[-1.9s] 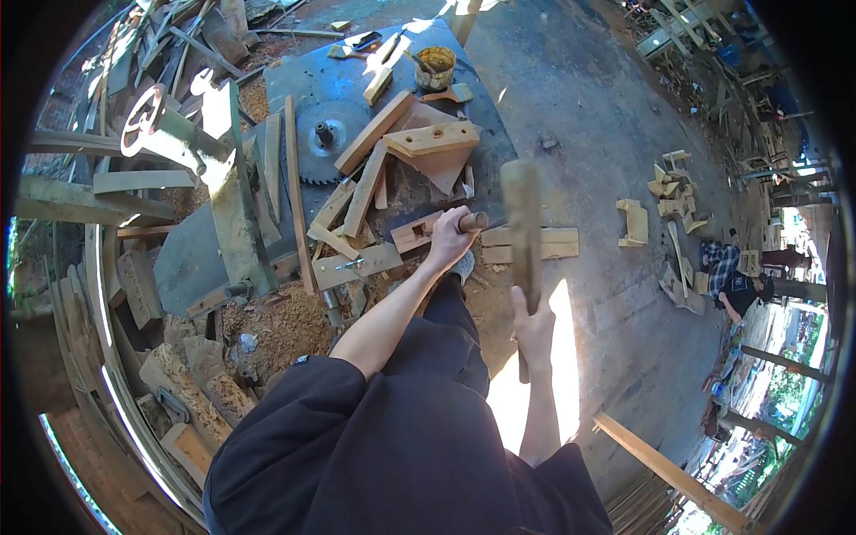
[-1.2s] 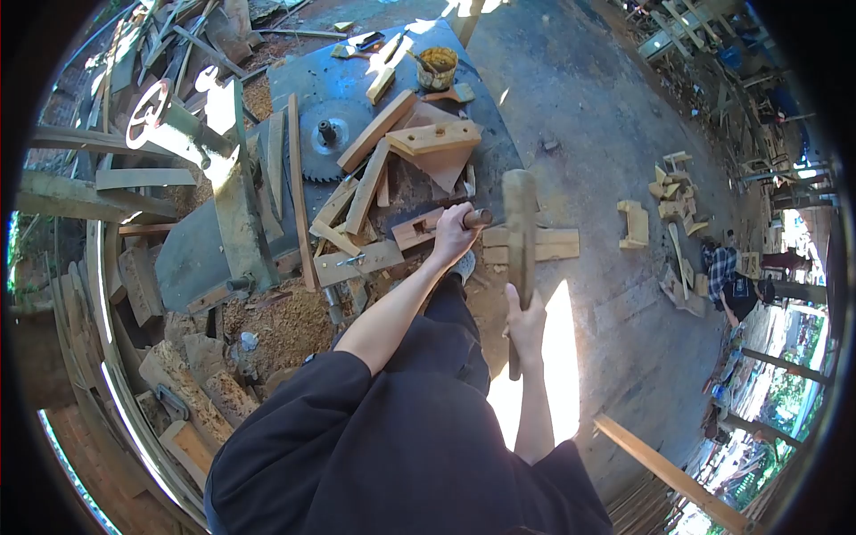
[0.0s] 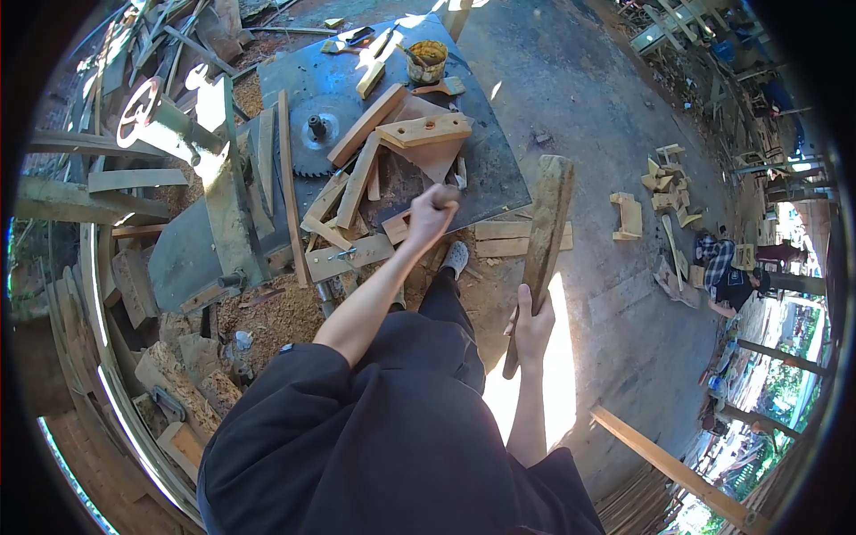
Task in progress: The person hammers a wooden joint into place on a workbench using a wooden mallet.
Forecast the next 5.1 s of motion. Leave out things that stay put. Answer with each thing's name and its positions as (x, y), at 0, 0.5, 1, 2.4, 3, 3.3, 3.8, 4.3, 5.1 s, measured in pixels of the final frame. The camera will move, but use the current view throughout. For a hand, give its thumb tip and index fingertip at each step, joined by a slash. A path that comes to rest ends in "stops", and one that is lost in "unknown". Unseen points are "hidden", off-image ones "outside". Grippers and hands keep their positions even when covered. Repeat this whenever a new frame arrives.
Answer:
long wooden club mallet: (542, 251) (511, 259) (507, 266) (483, 284) (469, 275) (454, 273) (451, 277) stops
wooden-handled chisel: (440, 201) (388, 193) (405, 197) (393, 171) (416, 216) (385, 215) (389, 215) (385, 233) (375, 234)
wooden block with square mortise: (404, 225) (411, 219) (422, 216) (414, 220) (428, 229) (411, 231) (411, 239) (406, 236) (403, 237)
left hand: (454, 202)/(448, 201) (407, 188)/(404, 194) (425, 194)/(420, 200) (412, 168)/(407, 178) (425, 224)/(421, 228) (403, 210)/(396, 215) (411, 200)/(404, 211) (410, 236)/(398, 229) (402, 232)/(390, 227)
right hand: (525, 284)/(523, 295) (501, 290)/(503, 300) (497, 295)/(498, 304) (478, 300)/(485, 314) (462, 292)/(470, 305) (450, 289)/(458, 301) (446, 296)/(457, 307) stops

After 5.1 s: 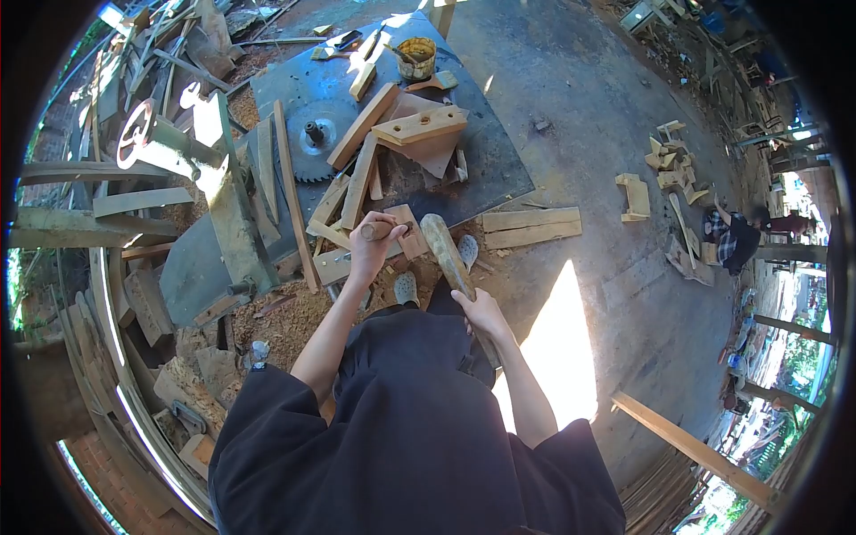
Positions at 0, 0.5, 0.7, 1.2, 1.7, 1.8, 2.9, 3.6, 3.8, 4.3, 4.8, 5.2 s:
long wooden club mallet: (455, 273) (455, 273) (454, 270) (430, 241) (470, 224) (466, 224) (462, 238) (460, 229) (470, 237) (478, 241) (469, 242) (480, 235)
wooden-handled chisel: (379, 231) (384, 232) (387, 226) (397, 230) (390, 228) (394, 224) (383, 218) (374, 204) (389, 217) (388, 229) (390, 230) (412, 215)
left hand: (405, 228)/(393, 223) (410, 229)/(398, 223) (412, 222)/(401, 218) (416, 227)/(408, 216) (412, 232)/(400, 219) (413, 231)/(402, 216) (407, 215)/(386, 221) (394, 198)/(376, 206) (410, 221)/(391, 215) (409, 232)/(397, 216) (411, 234)/(401, 217) (427, 224)/(418, 208)
right hand: (453, 292)/(465, 302) (452, 292)/(464, 302) (454, 290)/(467, 299) (445, 294)/(470, 281) (469, 276)/(488, 271) (468, 276)/(487, 271) (466, 286)/(482, 283) (463, 269)/(480, 263) (474, 275)/(488, 273) (479, 280)/(491, 288) (471, 283)/(484, 280) (473, 289)/(487, 278)

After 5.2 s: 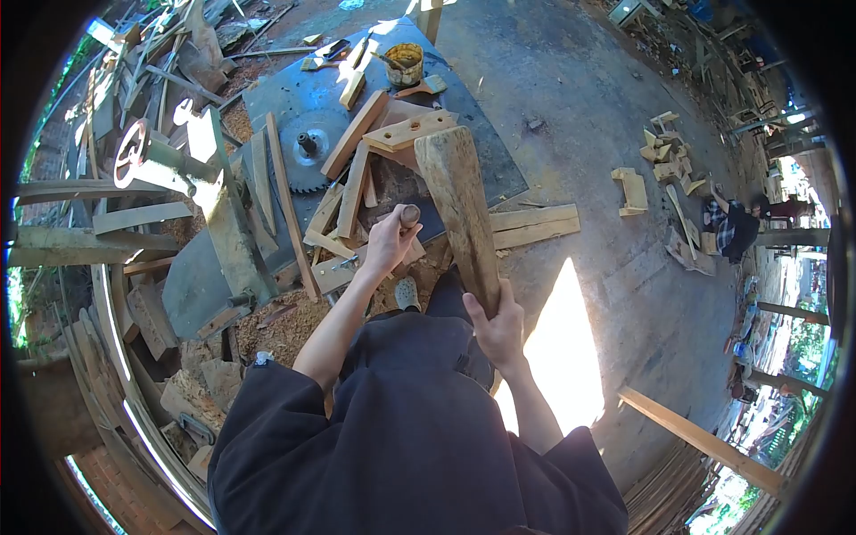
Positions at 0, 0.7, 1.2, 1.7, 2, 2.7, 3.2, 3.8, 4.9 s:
long wooden club mallet: (471, 238) (505, 228) (504, 242) (527, 231) (496, 245) (499, 225) (478, 231) (513, 233) (453, 257)
wooden-handled chisel: (405, 221) (438, 207) (443, 198) (443, 197) (421, 207) (413, 201) (428, 195) (427, 201) (396, 251)
wooden block with square mortise: (409, 246) (409, 246) (409, 246) (409, 246) (409, 246) (409, 246) (409, 246) (409, 246) (392, 228)
left hand: (420, 229)/(411, 213) (443, 218)/(436, 204) (447, 212)/(438, 200) (447, 211)/(435, 197) (428, 223)/(422, 206) (422, 219)/(415, 211) (431, 215)/(425, 202) (431, 219)/(425, 207) (411, 241)/(404, 235)
right hand: (465, 292)/(481, 280) (492, 264)/(493, 270) (501, 262)/(502, 274) (510, 255)/(507, 269) (491, 270)/(494, 281) (487, 264)/(493, 268) (484, 257)/(493, 261) (504, 255)/(512, 268) (458, 284)/(478, 280)

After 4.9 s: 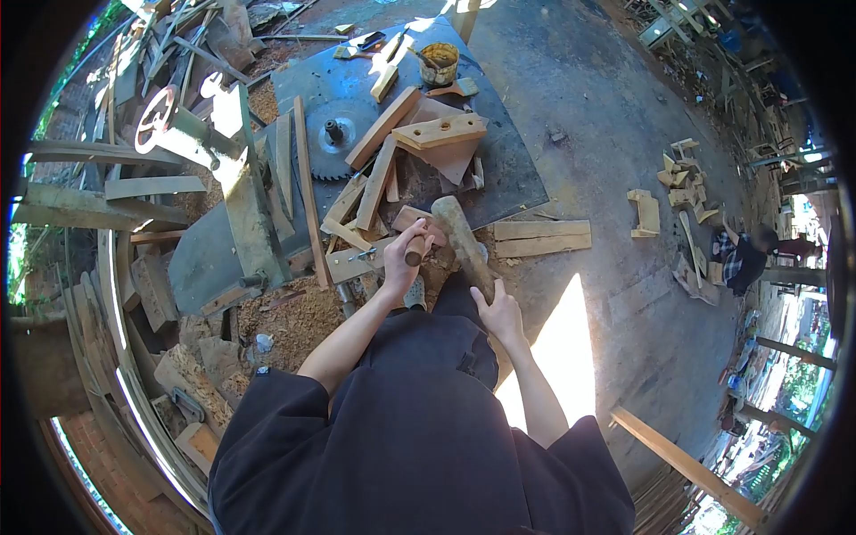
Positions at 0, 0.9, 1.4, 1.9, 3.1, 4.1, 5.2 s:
long wooden club mallet: (471, 261) (502, 265) (530, 260) (502, 255) (506, 260) (503, 237) (521, 238)
wooden-handled chisel: (416, 249) (426, 249) (453, 236) (429, 245) (422, 235) (430, 240) hidden
wooden block with square mortise: (420, 225) (423, 225) (457, 224) (451, 220) (478, 222) stops
left hand: (432, 240)/(426, 233) (442, 250)/(445, 242) (470, 230)/(473, 220) (445, 243)/(439, 233) (438, 232)/(420, 224) (447, 235)/(431, 227) (462, 228)/(457, 220)
right hand: (474, 288)/(493, 286) (502, 280)/(515, 285) (533, 280)/(543, 287) (508, 275)/(521, 279) (510, 278)/(521, 280) (515, 274)/(528, 267) (536, 292)/(557, 267)

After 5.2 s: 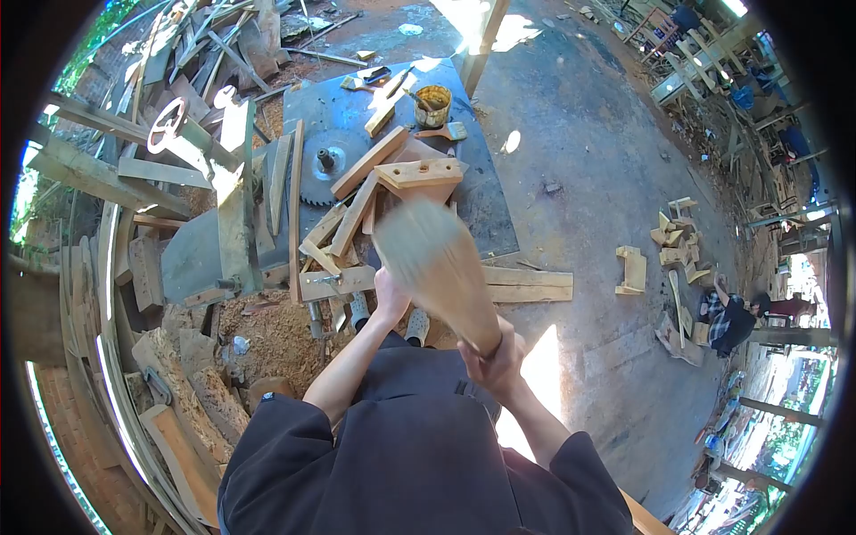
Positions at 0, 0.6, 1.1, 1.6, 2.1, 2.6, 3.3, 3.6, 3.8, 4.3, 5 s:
long wooden club mallet: (448, 284) (481, 267) (507, 301) (489, 301) (473, 298) (416, 294) (440, 280) (475, 267) (486, 286) (478, 299) (459, 301)
wooden-handled chisel: hidden (436, 266) (400, 289) (383, 277) (389, 276) (396, 270) (406, 262) (410, 258) (372, 260) (377, 280) (381, 275)
left hand: (417, 268)/(412, 259) (439, 271)/(434, 258) (418, 286)/(407, 274) (401, 274)/(388, 264) (407, 275)/(394, 263) (411, 279)/(405, 264) (420, 269)/(417, 258) (423, 262)/(413, 249) (389, 261)/(381, 250) (393, 280)/(381, 269) (401, 272)/(389, 259)
right hand: (456, 335)/(480, 315) (480, 317)/(496, 307) (497, 328)/(507, 334) (484, 331)/(495, 335) (479, 333)/(495, 329) (433, 338)/(458, 318) (451, 328)/(474, 315) (470, 309)/(486, 303) (481, 310)/(491, 315) (478, 320)/(490, 326) (460, 325)/(481, 325)

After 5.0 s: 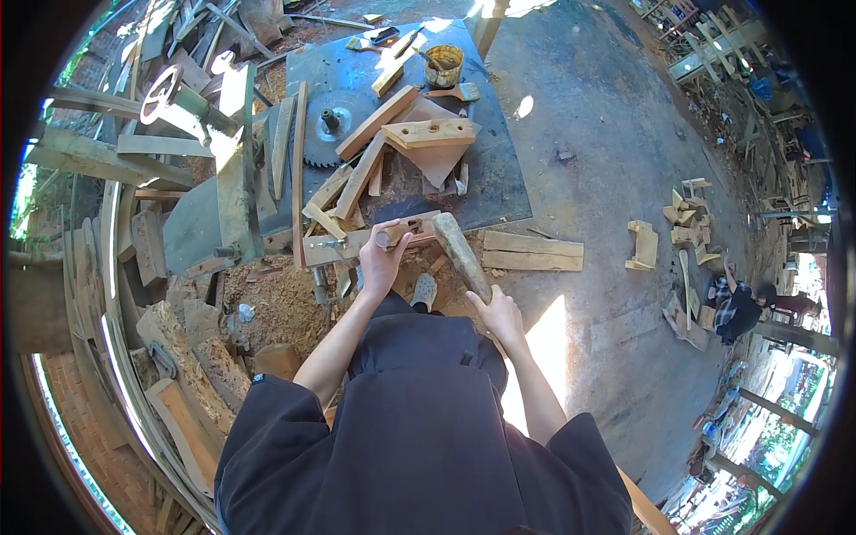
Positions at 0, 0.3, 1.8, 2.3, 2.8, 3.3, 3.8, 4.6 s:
long wooden club mallet: (469, 267) (469, 266) (466, 268) (471, 255) (445, 240) (463, 231) (498, 253) (467, 233)
wooden-handled chisel: (388, 238) (390, 237) (400, 231) (410, 225) (404, 218) (398, 211) (387, 223) (391, 230)
left hand: (408, 236)/(396, 222) (409, 235)/(397, 221) (418, 230)/(408, 215) (426, 225)/(415, 212) (424, 231)/(418, 222) (414, 214)/(403, 204) (405, 222)/(396, 211) (408, 228)/(399, 216)
right hand: (470, 293)/(492, 293) (469, 293)/(490, 294) (466, 294)/(485, 297) (472, 289)/(492, 290) (461, 286)/(486, 279) (470, 281)/(490, 275) (491, 279)/(499, 285) (472, 276)/(488, 277)

